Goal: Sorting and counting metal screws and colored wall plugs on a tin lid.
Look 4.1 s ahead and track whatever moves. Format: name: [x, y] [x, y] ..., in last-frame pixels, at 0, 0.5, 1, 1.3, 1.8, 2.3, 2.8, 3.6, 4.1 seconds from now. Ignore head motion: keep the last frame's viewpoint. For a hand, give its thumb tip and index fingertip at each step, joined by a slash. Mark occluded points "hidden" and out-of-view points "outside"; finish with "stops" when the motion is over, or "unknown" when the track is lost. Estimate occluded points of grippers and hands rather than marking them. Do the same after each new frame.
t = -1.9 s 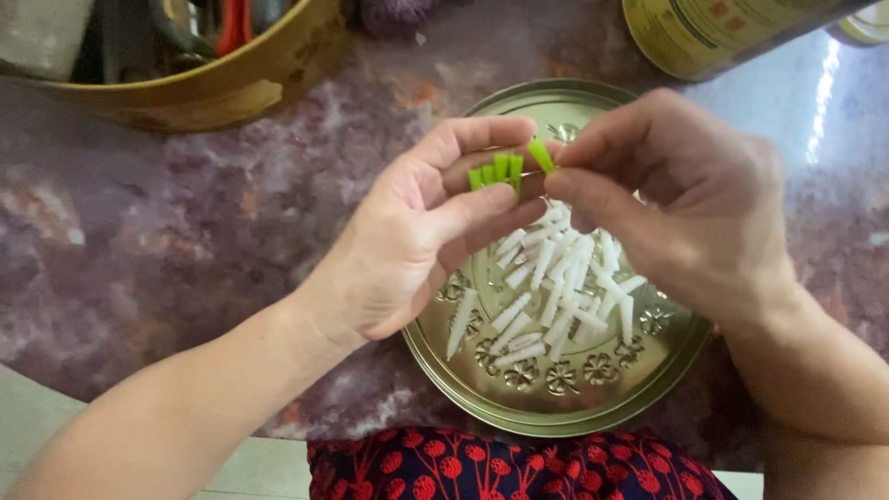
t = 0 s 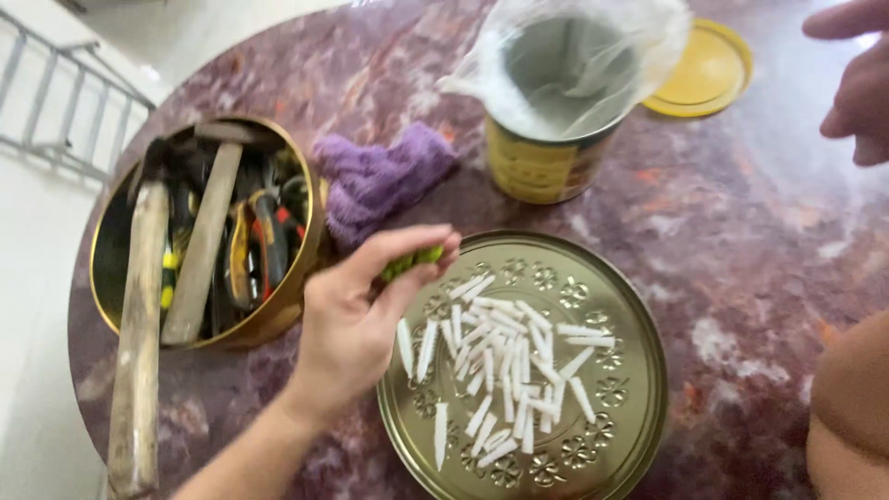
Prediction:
bunch of green wall plugs: [411, 261] [591, 82] stops
large white wall plug: [406, 347] [406, 347] [406, 347] [425, 340] [428, 320] [405, 291] [433, 324] [431, 326] [371, 298]
large white wall plug: [426, 350] [426, 350] [426, 350] [426, 350] [426, 350] [434, 331] [443, 308] [438, 326] [386, 301]
large white wall plug: [440, 433] [440, 433] [440, 433] [440, 433] [440, 433] [440, 433] [440, 433] [476, 335] [394, 306]
left hand: [432, 261]/[444, 223] [563, 22]/[563, 1] [408, 294]/[396, 295] [415, 333]/[394, 334] [422, 325]/[413, 322] [378, 288]/[377, 270] [395, 300]/[429, 286] [358, 279]/[444, 277] [371, 290]/[381, 260]

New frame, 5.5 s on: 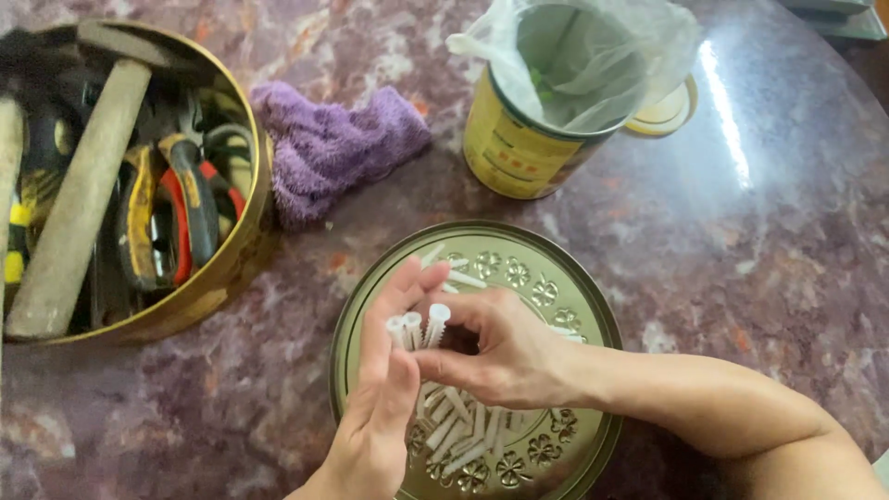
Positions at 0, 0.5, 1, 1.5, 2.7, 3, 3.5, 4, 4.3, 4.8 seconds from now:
large white wall plug: [397, 333] [595, 74] hidden hidden hidden hidden hidden hidden hidden hidden
large white wall plug: [414, 331] [611, 74] hidden hidden hidden hidden hidden hidden hidden hidden
large white wall plug: [436, 325] [625, 71] hidden hidden hidden hidden hidden hidden hidden hidden
white ribbed wall plug: [560, 336] [560, 336] [560, 336] [560, 336] [510, 273] [415, 296] [375, 285] [392, 283] [374, 282] [322, 275]
white ribbed wall plug: [551, 326] [551, 326] [551, 326] [551, 326] [551, 326] [529, 303] [498, 268] [440, 268] [402, 274] [347, 264]
left hand: [395, 354]/[414, 264] [366, 338]/[390, 264] [320, 308]/[351, 246] [312, 280]/[346, 249] [380, 287]/[407, 270] [421, 315]/[435, 262] [382, 293]/[384, 258] [400, 305]/[402, 254] [385, 298]/[399, 274] [345, 282]/[358, 249]
right hand: [414, 366]/[400, 341] [587, 116]/[599, 106] [590, 53]/[614, 53] [597, 271]/[601, 240] [527, 277]/[529, 261] [457, 286]/[443, 276] [494, 279]/[505, 256] [439, 287]/[430, 270] [436, 269]/[439, 256] [452, 269]/[455, 254]

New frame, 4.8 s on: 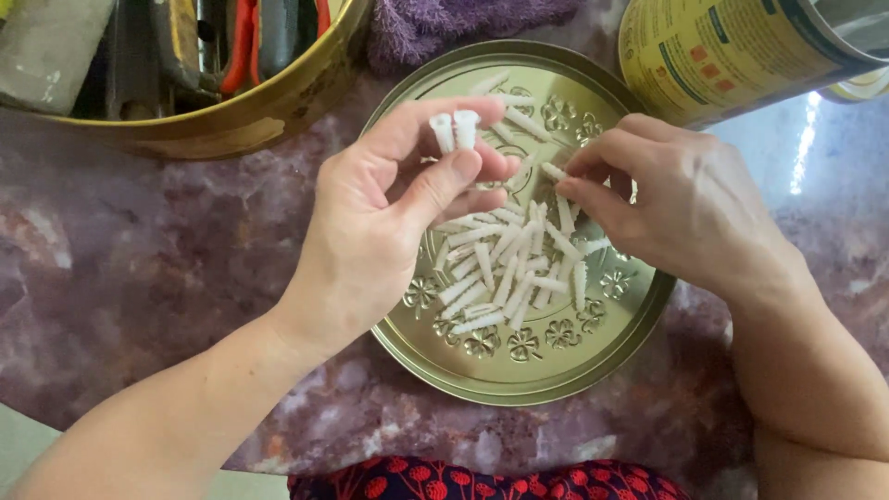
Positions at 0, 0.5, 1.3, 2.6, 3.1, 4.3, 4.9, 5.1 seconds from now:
white ribbed wall plug: [443, 133] [439, 151] [456, 169] [361, 104] [445, 182] [422, 164] [410, 150] [401, 145]
white ribbed wall plug: [465, 132] [460, 163] [475, 178] [383, 98] [465, 172] [440, 157] [432, 143] [423, 143]
white ribbed wall plug: [556, 174] [575, 164] [570, 156] [403, 104] [484, 166] [459, 163] [457, 152] [451, 151]
white ribbed wall plug: [526, 124] [526, 124] [526, 124] [531, 116] [519, 168] [475, 163] [468, 154] [455, 149]
beige wall plug: hidden hidden hidden [524, 165] hidden [555, 163] [550, 151] [551, 138]
left hand: [470, 156]/[496, 116] [460, 166]/[493, 149] [466, 179]/[502, 166] [405, 108]/[435, 94] [489, 184]/[519, 152] [467, 160]/[502, 140] [453, 145]/[493, 125] [447, 141]/[481, 119]
right hand: [567, 187]/[577, 169] [598, 173]/[606, 160] [581, 162]/[580, 132] [551, 129]/[558, 112] [542, 194]/[531, 179] [579, 155]/[559, 153] [602, 146]/[594, 129] [620, 194]/[610, 175]

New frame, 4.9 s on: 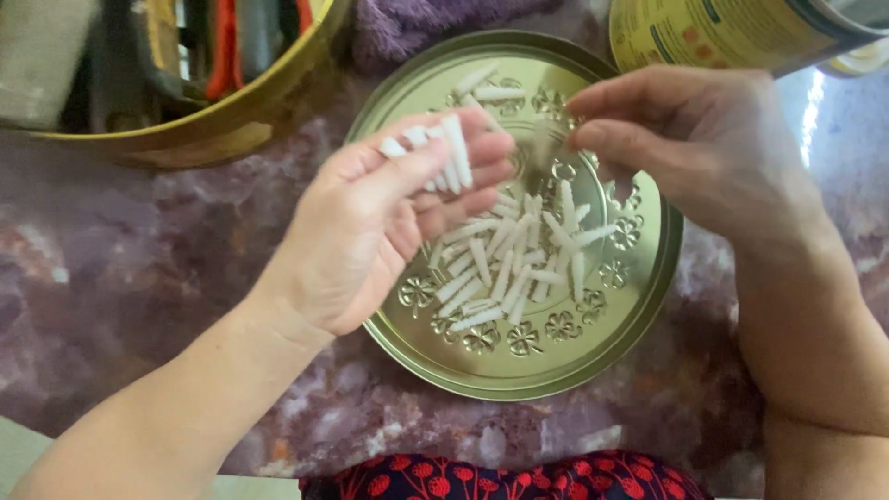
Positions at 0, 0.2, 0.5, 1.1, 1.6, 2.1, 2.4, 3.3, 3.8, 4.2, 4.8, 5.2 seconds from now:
white ribbed wall plug: [394, 150] [384, 146] [403, 153] [431, 184] [425, 180] [389, 161] [431, 196] hidden hidden [457, 227] hidden hidden
white ribbed wall plug: [420, 142] [413, 142] [430, 146] [463, 189] [455, 185] [413, 149] [445, 182] [449, 186] [413, 142] [480, 227] hidden hidden
white ribbed wall plug: [442, 150] [434, 150] [452, 157] [483, 200] [473, 190] [432, 150] [457, 177] [462, 179] [432, 145] [496, 230] hidden hidden
white ribbed wall plug: [458, 151] [447, 146] [466, 155] [496, 195] [487, 184] [448, 147] [468, 170] [474, 171] [447, 137] [510, 225] hidden hidden
white ribbed wall plug: [568, 206] [568, 206] [579, 217] [534, 203] [503, 187] [466, 148] [483, 169] [487, 168] [462, 135] [525, 224] hidden hidden
white ribbed wall plug: hidden hidden hidden hidden [555, 229] [562, 229] [586, 201] [435, 197] [412, 161] [475, 241] hidden hidden
white ribbed wall plug: [578, 276] [578, 276] [578, 276] [578, 276] [578, 276] [578, 276] [578, 276] [578, 276] [577, 280] [582, 274] [537, 231] [415, 96]
left hand: [437, 143]/[479, 121] [430, 140]/[466, 115] [451, 148]/[487, 126] [468, 175]/[523, 166] [461, 185]/[515, 146] [443, 161]/[473, 108] [425, 140]/[494, 133] [417, 130]/[496, 131] [427, 165]/[467, 97] [417, 147]/[537, 195] [467, 177]/[544, 196] [383, 96]/[422, 58]
right hand: [594, 137]/[586, 120] [615, 186]/[604, 167] [591, 226]/[574, 206] [558, 183]/[549, 156] [650, 128]/[651, 116] [577, 235]/[565, 214] [620, 224]/[607, 202] [635, 192]/[621, 176] [606, 280]/[560, 265] [628, 264]/[601, 258] [578, 238]/[580, 208] [563, 279]/[563, 249]

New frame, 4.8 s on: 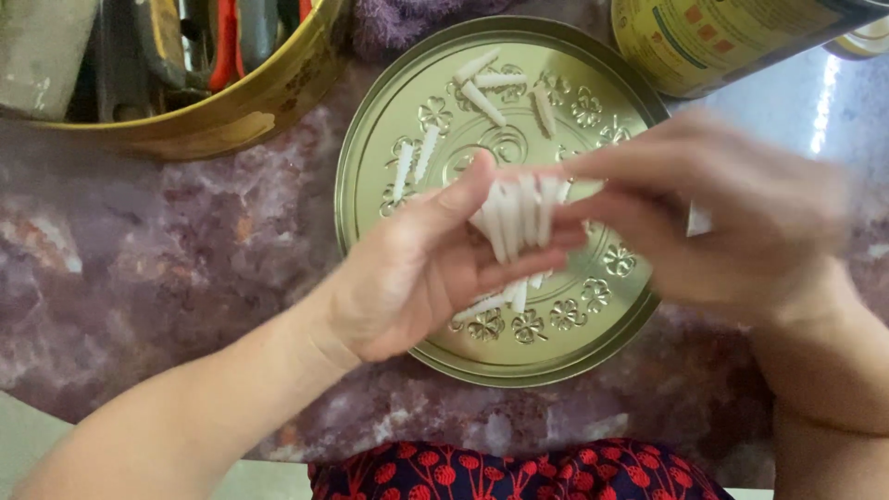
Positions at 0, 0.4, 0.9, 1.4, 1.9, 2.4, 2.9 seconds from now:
white ribbed wall plug: [547, 208] [419, 67] [510, 191] hidden hidden hidden hidden
white ribbed wall plug: [544, 260] [544, 260] [571, 230] [518, 172] [465, 124] [480, 149] [527, 202]
white ribbed wall plug: hidden hidden [561, 253] [561, 253] [561, 253] [559, 252] [580, 247]
left hand: [474, 152]/[554, 174] [386, 67]/[427, 28] [462, 144]/[527, 160] [498, 176]/[530, 144] [445, 126]/[469, 89] [460, 151]/[486, 119] [486, 168]/[539, 176]
right hand: [590, 217]/[592, 185] [573, 261]/[574, 230] [598, 244]/[596, 210] [613, 197]/[610, 163] [584, 248]/[573, 232] [580, 245]/[557, 224] [623, 218]/[593, 201]

